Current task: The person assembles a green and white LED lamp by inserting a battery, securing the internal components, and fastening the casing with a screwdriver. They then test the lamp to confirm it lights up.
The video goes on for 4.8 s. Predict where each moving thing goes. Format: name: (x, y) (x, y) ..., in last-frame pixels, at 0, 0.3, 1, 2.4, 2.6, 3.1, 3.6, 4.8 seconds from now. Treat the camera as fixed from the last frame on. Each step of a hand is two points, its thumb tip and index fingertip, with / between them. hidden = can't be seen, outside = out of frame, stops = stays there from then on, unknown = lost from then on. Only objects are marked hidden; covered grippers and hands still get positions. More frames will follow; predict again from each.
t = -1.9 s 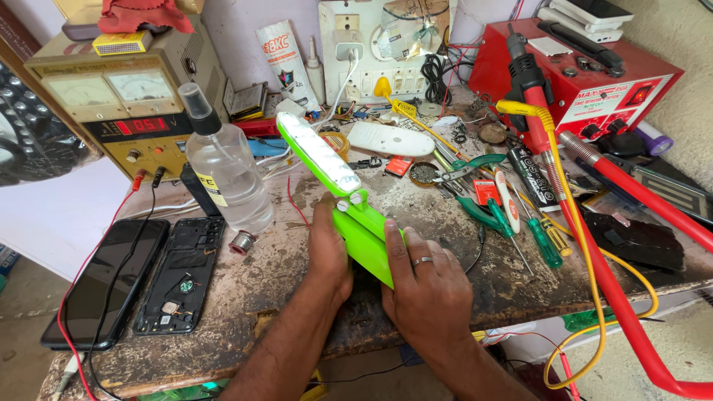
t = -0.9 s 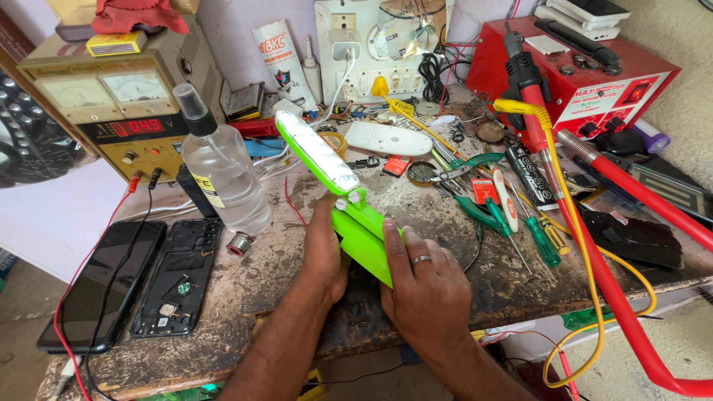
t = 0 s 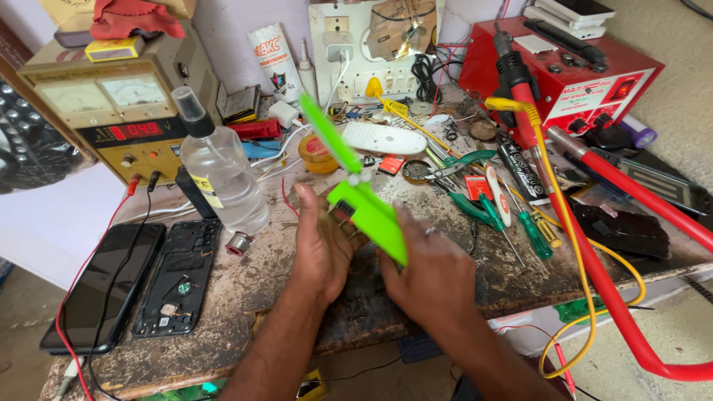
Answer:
green and white LED lamp: (359, 195) (360, 206) (393, 207) (366, 231) (361, 227) (364, 235) (365, 238) (372, 231)
white lamp back cover: (384, 138) (384, 138) (384, 138) (384, 138) (384, 138) (384, 138) (354, 132) (354, 208)
left hand: (302, 189)/(352, 182) (379, 221)/(366, 191) (351, 257)/(322, 147) (372, 215)/(372, 224) (368, 211)/(373, 210) (366, 217)/(364, 207) (365, 232)/(360, 208) (342, 160)/(359, 175)
right hand: (386, 253)/(399, 201) (374, 245)/(377, 210) (425, 247)/(410, 228) (398, 143)/(402, 129) (370, 135)/(374, 126) (371, 165)/(369, 159) (374, 157)/(380, 130) (370, 240)/(399, 196)

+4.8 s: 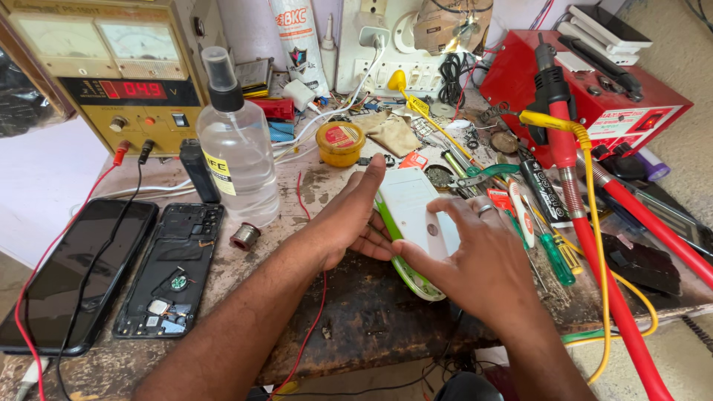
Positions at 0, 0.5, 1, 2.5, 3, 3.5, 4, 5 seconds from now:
green and white LED lamp: (399, 239) (395, 233) (396, 218) (386, 219) (379, 216) (381, 217) (373, 221) (373, 227)
white lamp back cover: (419, 223) (416, 219) (423, 201) (417, 209) (403, 204) (401, 206) (395, 200) (393, 202)
green-handled screwdriver: (521, 235) (521, 235) (521, 235) (526, 226) (488, 214) (470, 200) (457, 247) (450, 251)
left hand: (377, 158)/(383, 174) (413, 200)/(378, 173) (416, 197)/(379, 149) (409, 211)/(364, 153) (402, 205)/(363, 154) (403, 205)/(365, 154) (404, 194)/(362, 153) (405, 193)/(359, 151)
right hand: (400, 251)/(433, 206) (399, 260)/(435, 200) (401, 264)/(448, 202) (531, 249)/(537, 218) (475, 219)/(482, 213) (462, 206)/(470, 203) (444, 248)/(446, 245) (432, 261)/(428, 251)

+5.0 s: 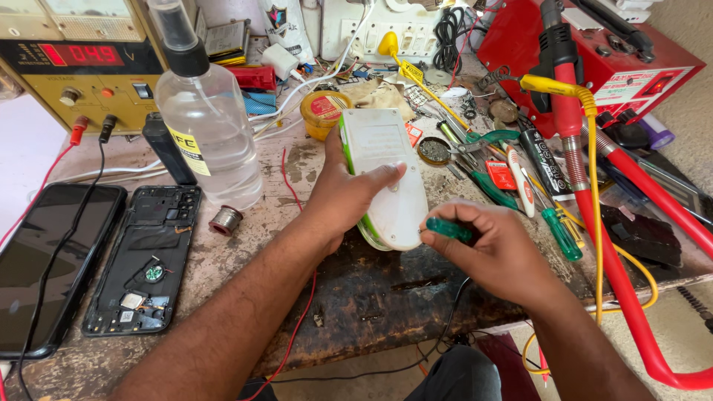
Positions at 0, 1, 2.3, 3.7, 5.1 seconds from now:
green-handled screwdriver: (448, 229) (492, 214) (469, 203) (454, 221) (421, 216)
left hand: (399, 168)/(348, 123) (400, 169)/(350, 121) (397, 168)/(346, 121) (394, 167)/(347, 121) (378, 155)/(352, 131)
right hand: (429, 241)/(425, 231) (482, 227)/(540, 184) (468, 213)/(473, 141) (444, 229)/(475, 169) (400, 223)/(401, 219)

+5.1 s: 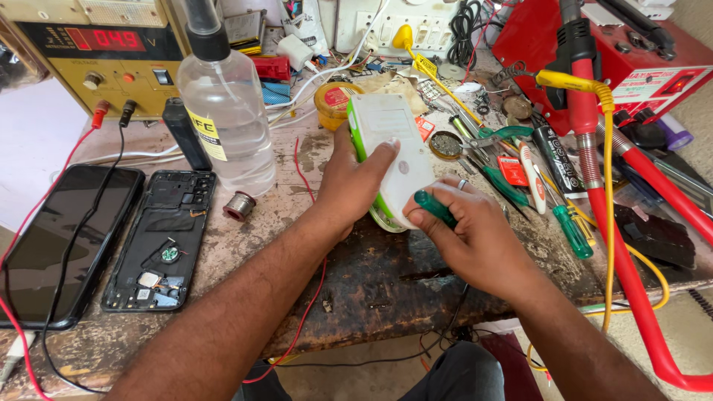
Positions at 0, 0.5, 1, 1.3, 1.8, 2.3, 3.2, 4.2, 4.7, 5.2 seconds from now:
green and white LED lamp: (375, 184) (375, 185) (376, 187) (376, 188) (376, 187) (375, 187) (374, 187) (368, 185) (373, 214) (376, 223)
white lamp back cover: (397, 159) (397, 160) (397, 161) (397, 161) (397, 161) (396, 162) (392, 158) (390, 162) (401, 198) (405, 209)
green-handled screwdriver: (432, 207) (452, 210) (496, 213) (490, 230) (480, 224) (452, 193) (451, 195) (548, 129) (475, 168) (448, 124)
left hand: (391, 146)/(365, 122) (393, 144)/(369, 122) (392, 145)/(368, 124) (393, 145)/(368, 123) (393, 145)/(369, 124) (391, 145)/(367, 122) (392, 148)/(368, 123) (388, 146)/(367, 122) (391, 148)/(381, 133) (392, 154)/(397, 140)
right hand: (411, 213)/(412, 210) (428, 221)/(418, 189) (475, 222)/(563, 184) (468, 239)/(553, 216) (463, 233)/(539, 206) (449, 199)/(465, 137) (442, 215)/(440, 123) (521, 134)/(524, 106) (460, 178)/(468, 169) (430, 136)/(428, 135)

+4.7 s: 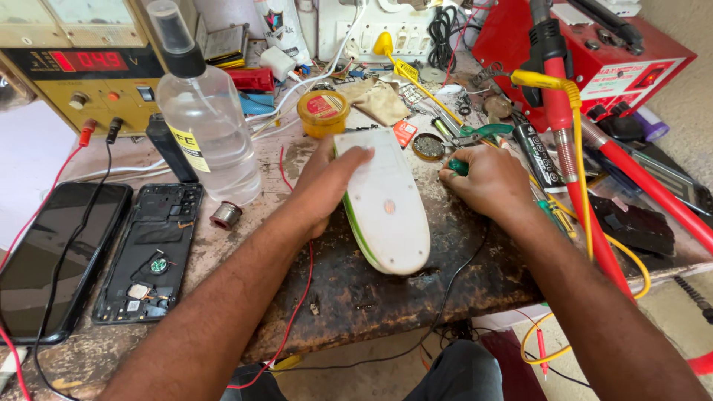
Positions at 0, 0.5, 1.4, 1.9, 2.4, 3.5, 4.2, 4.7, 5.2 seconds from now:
green and white LED lamp: (359, 217) (361, 225) (363, 225) (363, 225) (363, 227) (355, 237) (352, 231) (356, 238) (356, 238)
white lamp back cover: (384, 200) (388, 210) (392, 210) (393, 211) (394, 212) (382, 225) stops
green-handled screwdriver: (458, 167) (426, 126) (418, 128) (421, 129) (421, 127) (417, 123) (432, 112) (423, 110) (422, 97)
left hand: (371, 152)/(363, 138) (373, 158)/(378, 144) (376, 159)/(378, 144) (375, 159)/(378, 144) (375, 160)/(377, 143) (367, 174)/(385, 157) (368, 174)/(390, 156) (370, 175)/(389, 140) (372, 175)/(387, 128)
right hand: (443, 178)/(451, 169) (409, 139)/(407, 138) (403, 144)/(395, 138) (400, 141)/(400, 138) (400, 142)/(396, 139) (414, 133)/(401, 113) (426, 119)/(455, 74) (427, 108)/(433, 68) (425, 102)/(426, 31)

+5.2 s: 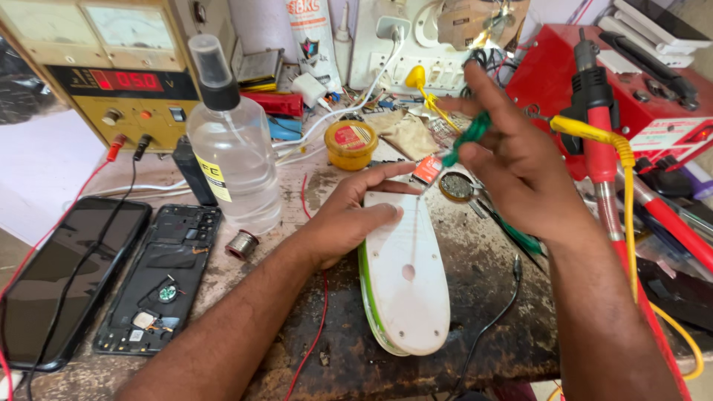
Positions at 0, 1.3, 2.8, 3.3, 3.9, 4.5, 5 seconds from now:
green and white LED lamp: (374, 281) (373, 281) (383, 279) (392, 284) (388, 278) (388, 281) (383, 287)
white lamp back cover: (407, 271) (405, 271) (389, 275) (396, 278) (395, 272) (393, 275) (389, 283)
green-handled screwdriver: (461, 145) (453, 146) (467, 211) (440, 182) (437, 185) (436, 188) (424, 184)
left hand: (397, 216)/(416, 168) (395, 216)/(407, 152) (402, 215)/(368, 202) (413, 229)/(412, 208) (411, 225)/(414, 205) (405, 210)/(415, 206) (401, 209)/(416, 211)
right hand: (464, 151)/(472, 79) (455, 161)/(466, 88) (465, 236)/(470, 215) (426, 204)/(419, 196) (425, 204)/(416, 197) (422, 202)/(419, 198) (416, 206)/(411, 196)

